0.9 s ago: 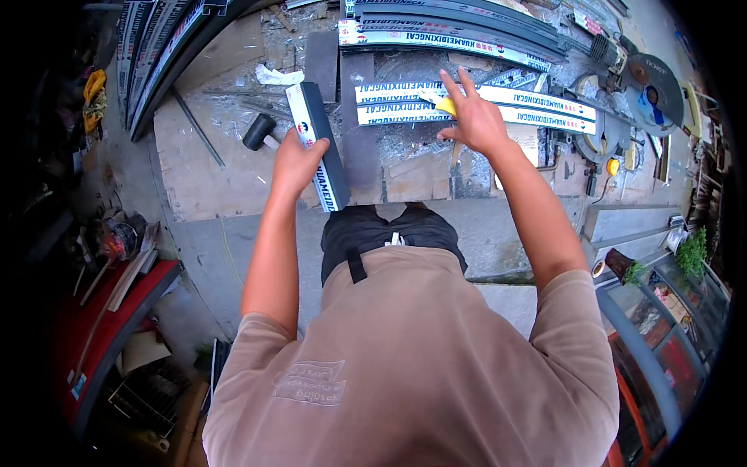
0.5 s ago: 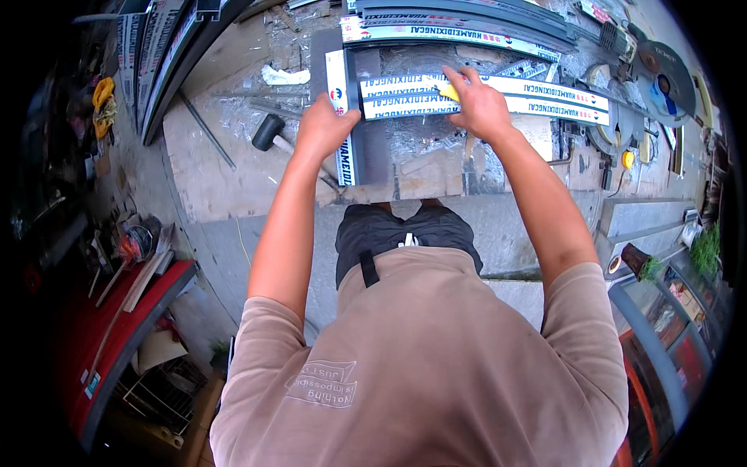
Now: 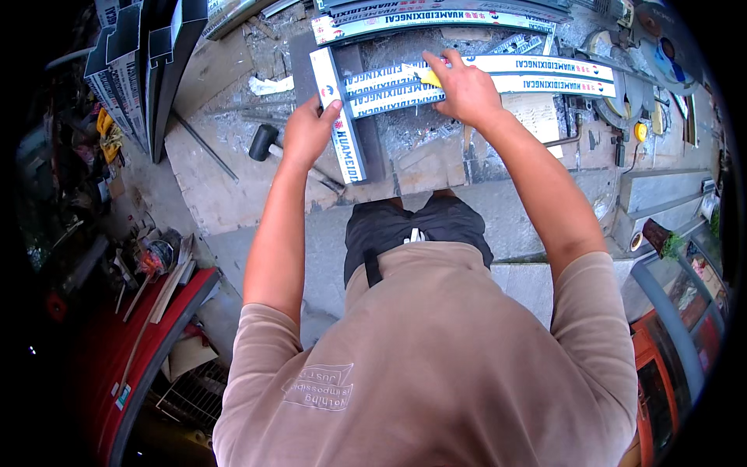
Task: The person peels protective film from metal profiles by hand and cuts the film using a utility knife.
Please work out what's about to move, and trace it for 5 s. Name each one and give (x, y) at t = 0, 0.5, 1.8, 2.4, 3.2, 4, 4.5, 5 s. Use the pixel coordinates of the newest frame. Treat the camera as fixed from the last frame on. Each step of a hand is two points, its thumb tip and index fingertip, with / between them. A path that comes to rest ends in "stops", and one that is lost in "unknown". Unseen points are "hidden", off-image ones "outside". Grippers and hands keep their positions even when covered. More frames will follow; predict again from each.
yellow utility knife: (431, 78) (432, 84) (418, 76) (375, 105) (359, 99) (376, 103) (358, 107) (445, 165)
left hand: (337, 104)/(332, 104) (339, 106)/(332, 110) (347, 103)/(341, 112) (347, 102)/(341, 111) (347, 100)/(342, 110) (347, 99)/(341, 108) (348, 97)/(344, 107) (353, 116)/(339, 112)
right hand: (441, 103)/(428, 55) (448, 105)/(424, 59) (429, 108)/(418, 61) (373, 118)/(388, 125) (355, 115)/(371, 121) (374, 121)/(390, 127) (359, 123)/(373, 131) (443, 179)/(457, 181)

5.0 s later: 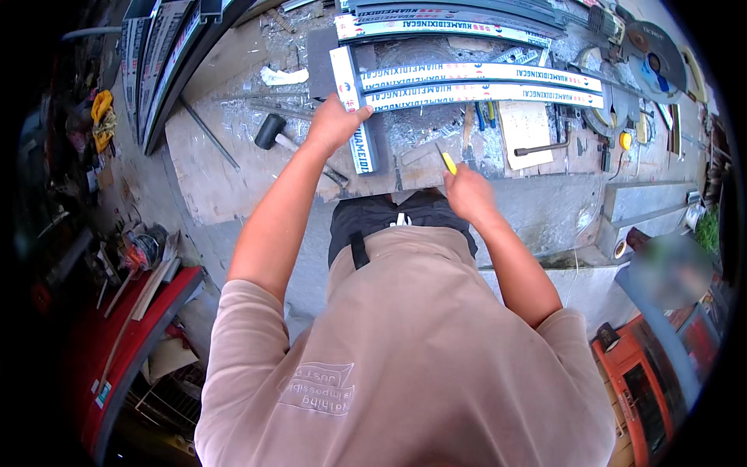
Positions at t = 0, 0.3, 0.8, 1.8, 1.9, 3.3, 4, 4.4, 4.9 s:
short gray metal profile with white film: (355, 111) (313, 164) (311, 172) (431, 163) (436, 163) hidden hidden hidden hidden
yellow utility knife: (448, 162) (460, 180) (468, 196) (515, 261) (517, 264) (578, 239) (612, 159) (606, 157) (606, 162)
long metal profile with white printed film: (486, 92) (486, 92) (486, 92) (486, 92) (486, 92) (497, 89) (507, 91) (499, 111) (493, 152)
left hand: (366, 110)/(352, 105) (317, 166)/(305, 161) (309, 169)/(302, 160) (436, 163)/(429, 158) (441, 162)/(434, 158) (502, 103)/(512, 51) (528, 113)/(538, 83) (521, 124)/(528, 93) (521, 166)/(529, 123)
right hand: (446, 174)/(458, 178) (457, 189)/(470, 194) (466, 203)/(477, 208) (509, 264)/(510, 269) (511, 266)/(511, 270) (571, 242)/(568, 250) (605, 164)/(605, 163) (598, 163)/(601, 164) (613, 151)/(624, 144)

